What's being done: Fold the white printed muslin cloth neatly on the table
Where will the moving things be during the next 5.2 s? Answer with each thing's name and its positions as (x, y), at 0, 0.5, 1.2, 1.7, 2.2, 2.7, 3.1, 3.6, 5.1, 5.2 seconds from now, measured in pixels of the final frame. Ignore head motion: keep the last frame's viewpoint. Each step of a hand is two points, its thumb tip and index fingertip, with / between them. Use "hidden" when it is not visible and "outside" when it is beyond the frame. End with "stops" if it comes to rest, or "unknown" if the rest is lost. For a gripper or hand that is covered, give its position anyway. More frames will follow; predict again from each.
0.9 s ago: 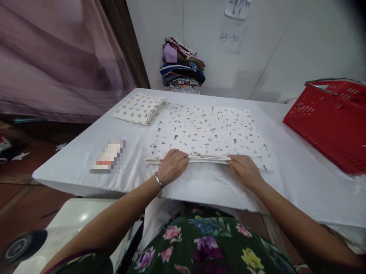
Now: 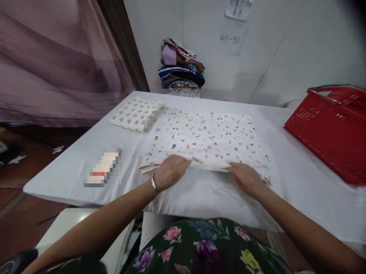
white printed muslin cloth: (206, 139) (207, 144) (201, 144) (200, 145) (197, 145) (197, 144) (197, 143) (197, 143) stops
left hand: (186, 167)/(190, 164) (185, 184)/(190, 181) (198, 178)/(207, 172) (211, 178)/(217, 173) (211, 177)/(217, 172) (212, 173)/(216, 169) (212, 173)/(216, 168) (212, 174)/(216, 169) (211, 177)/(215, 173) (211, 177)/(216, 173)
right hand: (233, 174)/(226, 170) (231, 189)/(224, 185) (230, 182)/(220, 176) (233, 187)/(228, 177) (275, 191)/(271, 179) (275, 183)/(271, 174) (281, 179)/(273, 172) (279, 181)/(273, 173) (273, 178)/(278, 179) (276, 175)/(280, 175)

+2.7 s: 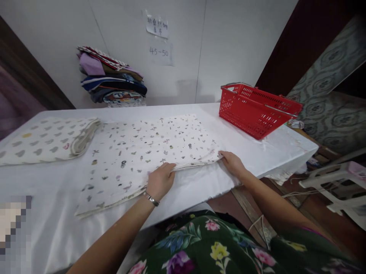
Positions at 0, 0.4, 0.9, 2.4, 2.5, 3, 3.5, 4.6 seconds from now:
left hand: (172, 172)/(175, 166) (172, 171)/(175, 166) (172, 172)/(175, 167) (173, 175)/(176, 170) (173, 176)/(176, 170) (173, 176)/(176, 171) (173, 177)/(177, 172) (177, 179)/(179, 180)
right hand: (223, 158)/(219, 153) (224, 153)/(219, 150) (225, 155)/(221, 151) (221, 155)/(223, 154) (221, 152)/(223, 151) (216, 157)/(220, 158) (214, 157)/(219, 158) (229, 154)/(229, 152)

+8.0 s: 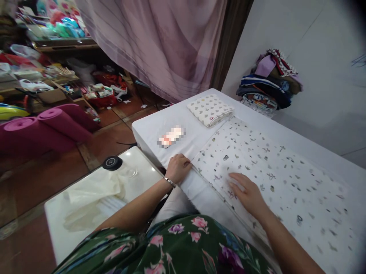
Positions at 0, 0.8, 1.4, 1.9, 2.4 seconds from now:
white printed muslin cloth: (260, 174) (258, 168) (255, 165) (253, 163) (259, 169)
left hand: (191, 164)/(191, 165) (194, 165)/(192, 166) (191, 160)/(192, 158) (188, 163)/(190, 156) (186, 162)/(187, 161)
right hand: (231, 184)/(227, 176) (200, 163)/(196, 164) (195, 162)/(192, 162) (200, 157)/(196, 154) (207, 148)/(208, 141)

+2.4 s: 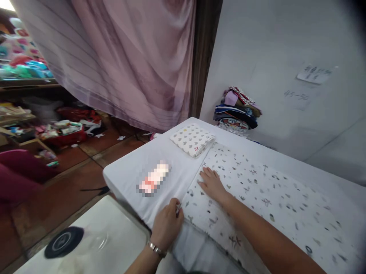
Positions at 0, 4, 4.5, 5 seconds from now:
white printed muslin cloth: (257, 199) (237, 199) (243, 198) (262, 204)
right hand: (200, 183)/(199, 174) (323, 193)/(328, 193) (345, 228)/(342, 230) outside

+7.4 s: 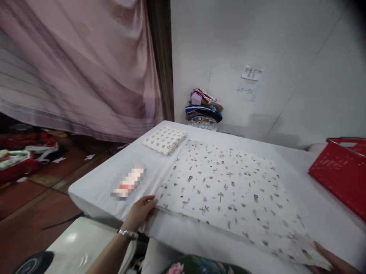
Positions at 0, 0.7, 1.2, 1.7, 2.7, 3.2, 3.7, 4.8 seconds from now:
white printed muslin cloth: (224, 184) (223, 184) (223, 181) (224, 189) stops
left hand: (158, 199)/(155, 199) (154, 204)/(152, 210) (159, 200)/(156, 201) (161, 198)/(159, 196) stops

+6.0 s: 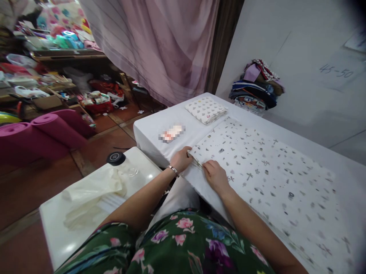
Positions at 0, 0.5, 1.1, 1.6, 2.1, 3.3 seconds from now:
left hand: (190, 157)/(192, 150) (191, 156)/(193, 150) (192, 151)/(192, 145) (193, 163)/(198, 161) (195, 165)/(197, 165) (198, 165)/(196, 166)

